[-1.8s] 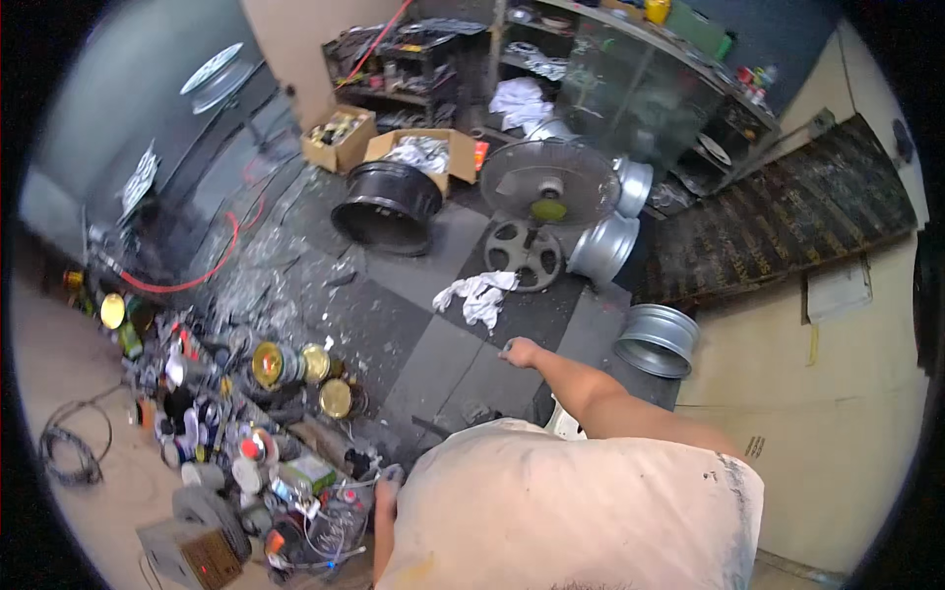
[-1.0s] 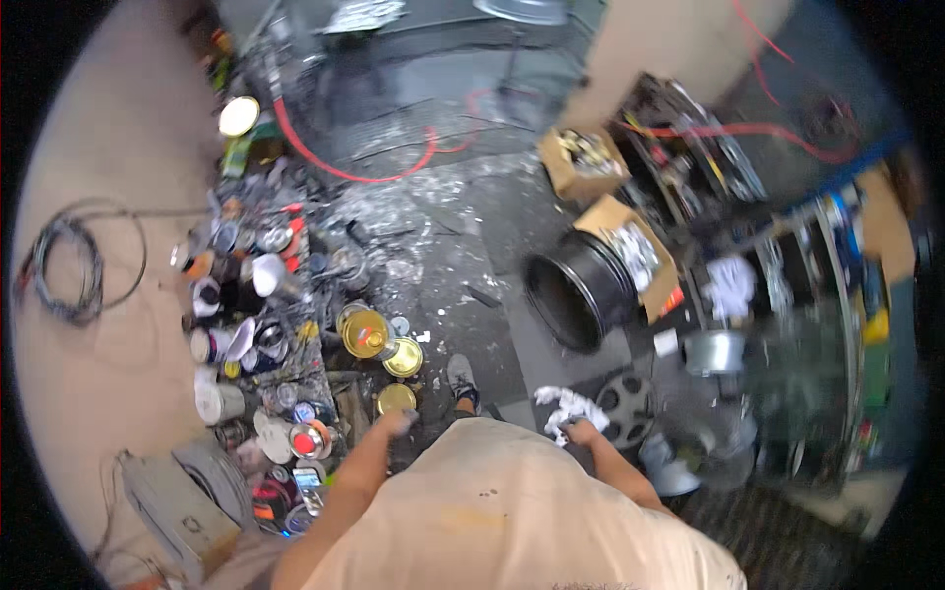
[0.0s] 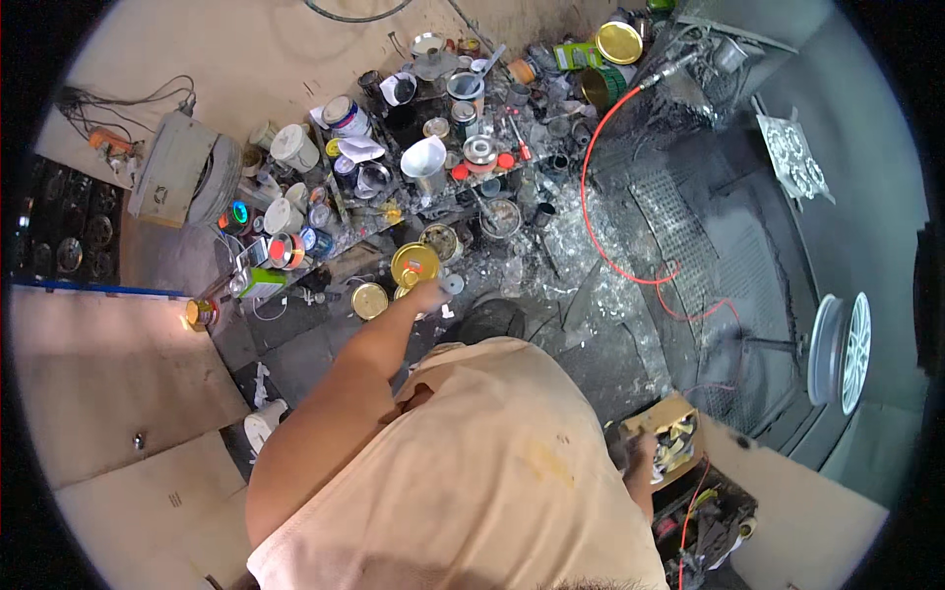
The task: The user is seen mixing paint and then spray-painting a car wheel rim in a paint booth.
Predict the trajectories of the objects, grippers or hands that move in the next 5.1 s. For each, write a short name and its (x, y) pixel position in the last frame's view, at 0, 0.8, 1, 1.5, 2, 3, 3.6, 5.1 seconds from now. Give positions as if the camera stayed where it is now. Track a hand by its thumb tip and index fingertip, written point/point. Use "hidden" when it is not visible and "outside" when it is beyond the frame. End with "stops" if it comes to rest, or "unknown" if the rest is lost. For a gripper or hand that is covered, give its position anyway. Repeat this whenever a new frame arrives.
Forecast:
white paper paint strainer: (424, 156) (412, 166) (432, 162) (652, 105) (754, 99) (749, 42) (748, 43) (739, 43)
grey paint mixing cup with stir stick: (430, 181) (422, 185) (426, 185) (638, 145) (738, 139) (773, 97) (781, 82) (781, 59)
left hand: (451, 294)/(441, 286) (429, 182)/(403, 182) (441, 190)/(419, 180) (647, 145)/(636, 112) (724, 97)/(731, 88) (747, 82)/(752, 61) (738, 61)/(738, 36) (736, 142)/(735, 133)
right hand: (632, 424)/(635, 424) (624, 359)/(627, 362) (614, 305)/(617, 308) (632, 152)/(650, 124) (728, 131)/(737, 119) (769, 102)/(798, 102) (776, 93)/(805, 81) (782, 64)/(797, 36)

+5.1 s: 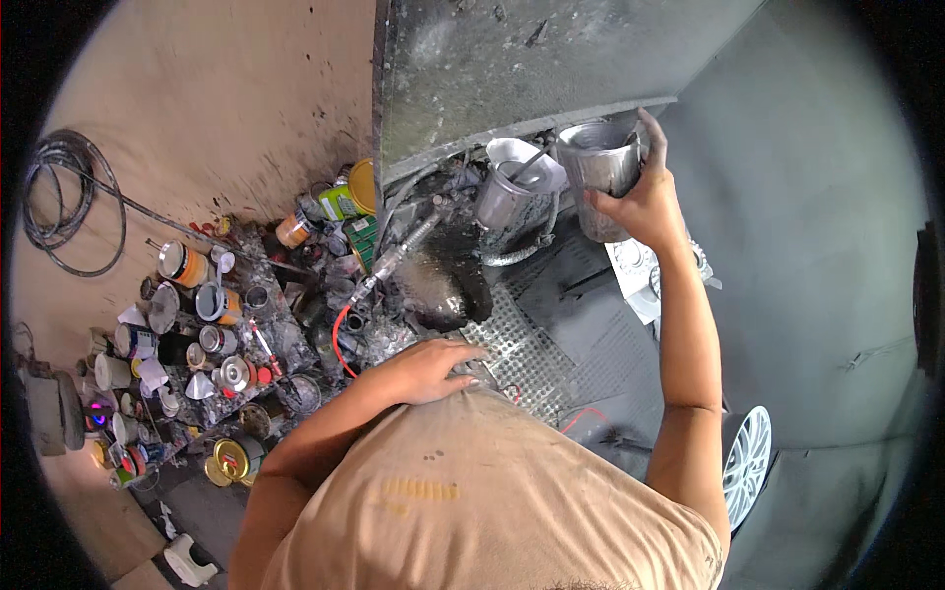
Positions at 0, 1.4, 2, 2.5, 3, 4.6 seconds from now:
grey paint mixing cup with stir stick: (601, 176) (197, 397) (193, 398) (196, 406) stops
left hand: (472, 383)/(485, 354) (216, 407)/(185, 381) (212, 403)/(179, 386) (299, 487)/(290, 475) (343, 533)/(343, 532) (255, 459)/(257, 455)
right hand: (595, 195)/(641, 115) (385, 488)/(401, 445) (405, 431)/(426, 389) (435, 201)/(460, 206) (476, 175)/(494, 164) (427, 557)/(437, 546)

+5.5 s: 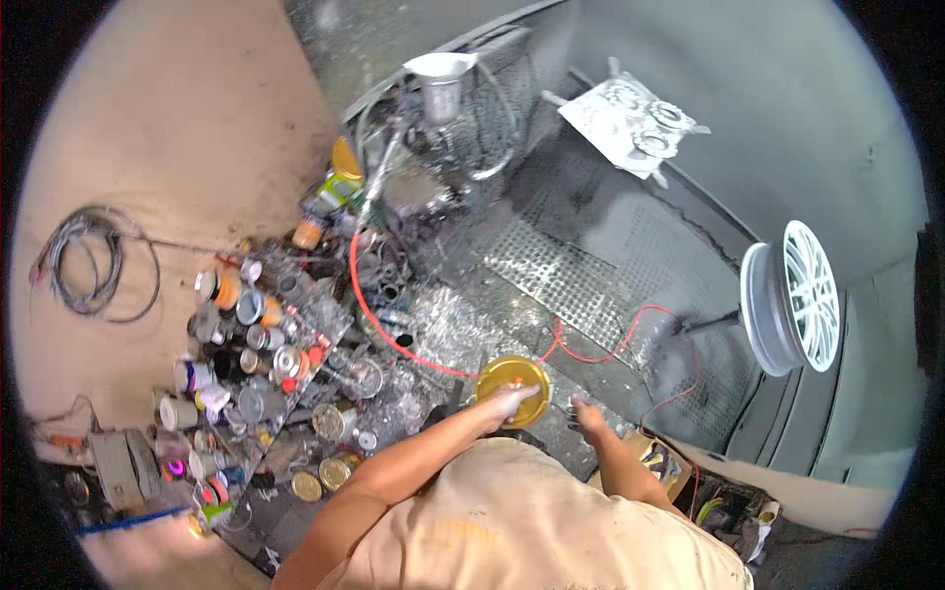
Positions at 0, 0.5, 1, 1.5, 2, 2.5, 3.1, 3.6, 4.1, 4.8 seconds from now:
green and white can with gold top: (512, 392) (589, 213) (519, 73) (538, 70) (572, 79) (605, 81) (563, 196) (419, 393) (312, 461) (293, 460)
left hand: (535, 386)/(532, 394) (642, 241)/(615, 225) (572, 60)/(546, 74) (553, 33)/(549, 49) (571, 32)/(575, 47) (575, 8)/(579, 34) (607, 192)/(584, 194) (457, 374)/(457, 380) (347, 457)/(346, 459) (330, 459)/(327, 462)
right hand: (568, 400)/(567, 406) (636, 284)/(609, 284) (627, 153)/(598, 171) (665, 135)/(638, 147) (704, 147)/(681, 158) (735, 154)/(710, 150) (601, 222)/(574, 231) (528, 339)/(541, 335) (470, 381)/(493, 374) (484, 393)/(505, 386)

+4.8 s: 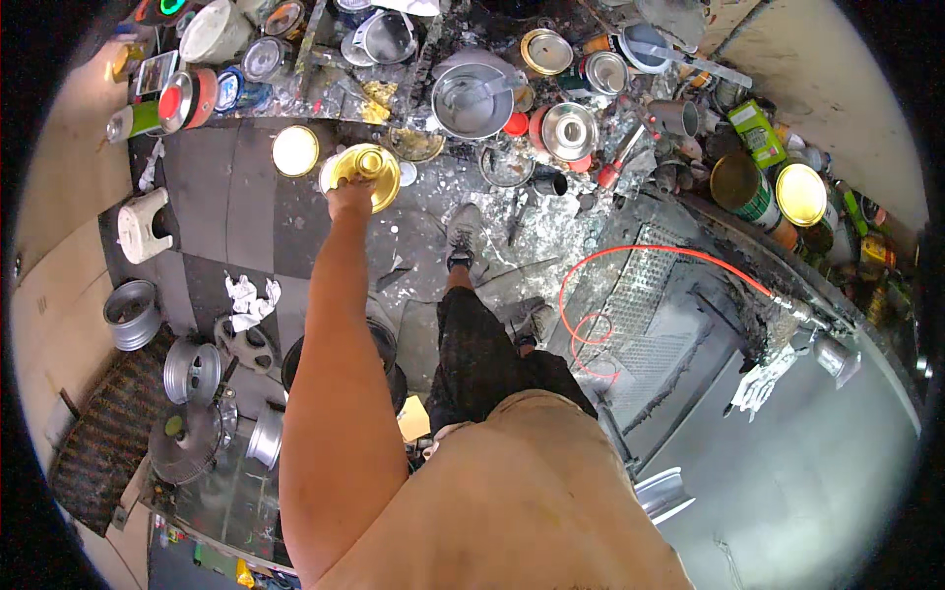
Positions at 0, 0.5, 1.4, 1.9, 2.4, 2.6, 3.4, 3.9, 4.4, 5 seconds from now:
white paper paint strainer: (849, 369) (849, 369) (849, 369) (849, 369) (834, 358) (827, 441) (790, 411) (596, 146) (613, 209) hidden
metal spray gun with cup: (821, 338) (821, 338) (821, 338) (811, 289) (790, 298) (789, 374) (697, 360) (622, 309) (662, 352) (669, 423)
red air hose: (605, 251) (605, 251) (605, 251) (605, 251) (626, 273) (658, 382) hidden hidden (580, 403) (561, 415)
left hand: (377, 188)/(363, 178) (364, 188)/(365, 180) (433, 291)/(426, 275) (491, 342)/(480, 326) (552, 389)/(540, 364) (640, 374)/(643, 350) (743, 398)/(761, 395) (473, 158)/(484, 127) (609, 289)/(596, 278) (652, 371)/(645, 357)
right hand: (597, 388)/(597, 384) (589, 404)/(589, 399) (798, 350)/(794, 339) (825, 264)/(810, 274) (792, 268)/(791, 266) (779, 364)/(790, 359) (671, 365)/(692, 339) (583, 329)/(602, 287) (615, 362)/(635, 337) (642, 418)/(658, 408)

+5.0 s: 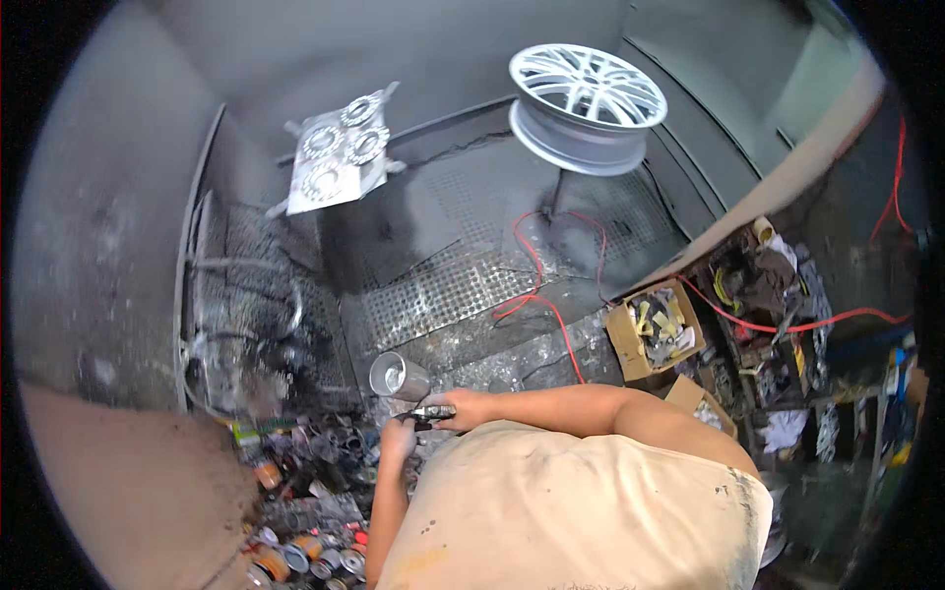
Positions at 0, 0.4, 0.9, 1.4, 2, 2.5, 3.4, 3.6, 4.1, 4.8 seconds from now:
metal spray gun with cup: (415, 401) (522, 274) (618, 140) (618, 71) (600, 54) (684, 108) (662, 117) (642, 106) (605, 56) (668, 120)
white multi-spoke wheel rim: (586, 100) (586, 100) (586, 100) (586, 100) (586, 97) (600, 97) (620, 81) (617, 78) (594, 109) (610, 68)
red air hose: (564, 332) (592, 320) (596, 314) (616, 278) (615, 232) (613, 197) (695, 269) (681, 252) (667, 184) (607, 226)
left hand: (411, 419)/(411, 425) (510, 345)/(511, 338) (605, 246)/(607, 245) (539, 111)/(563, 116) (549, 75)/(551, 62) (543, 90)/(543, 69) (604, 133)/(621, 125) (582, 125)/(607, 113) (552, 69)/(555, 53) (652, 136)/(661, 124)
right hand: (438, 427)/(421, 411) (514, 312)/(515, 289) (601, 167)/(607, 154) (610, 91)/(617, 89) (593, 74)/(601, 77) (661, 125)/(669, 121) (635, 135)/(641, 125) (618, 125)/(621, 118) (580, 71)/(589, 65) (642, 136)/(663, 143)

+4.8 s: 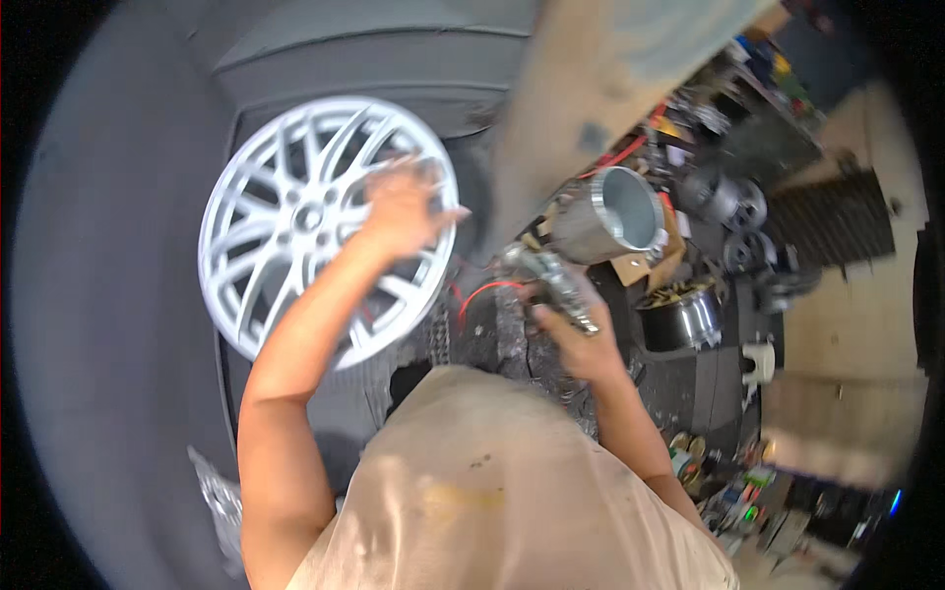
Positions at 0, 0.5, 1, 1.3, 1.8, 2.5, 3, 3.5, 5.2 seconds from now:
metal spray gun with cup: (560, 270) (644, 286) (625, 372) (642, 322) (622, 367) (630, 363) (623, 308) (619, 297) (598, 308)
white multi-spoke wheel rim: (325, 230) (378, 264) (394, 265) (376, 259) (369, 251) (368, 239) (360, 229) (380, 231) (382, 225)
red air hose: (480, 291) (612, 349) (667, 353) (605, 342) (573, 325) (580, 304) (558, 294) (561, 280) (551, 281)
left hand: (457, 215)/(429, 173) (554, 423)/(557, 413) (425, 376)/(395, 357) (408, 364)/(384, 336) (395, 365)/(376, 340) (358, 383)/(350, 355) (319, 372)/(307, 356) (380, 365)/(363, 338) (363, 362)/(347, 338)
right hand: (537, 310)/(541, 263) (635, 310)/(629, 279) (628, 400)/(609, 375) (638, 348)/(630, 321) (623, 395)/(608, 366) (627, 391)/(616, 362) (618, 337)/(608, 309) (609, 322)/(604, 294) (592, 336)/(584, 308)

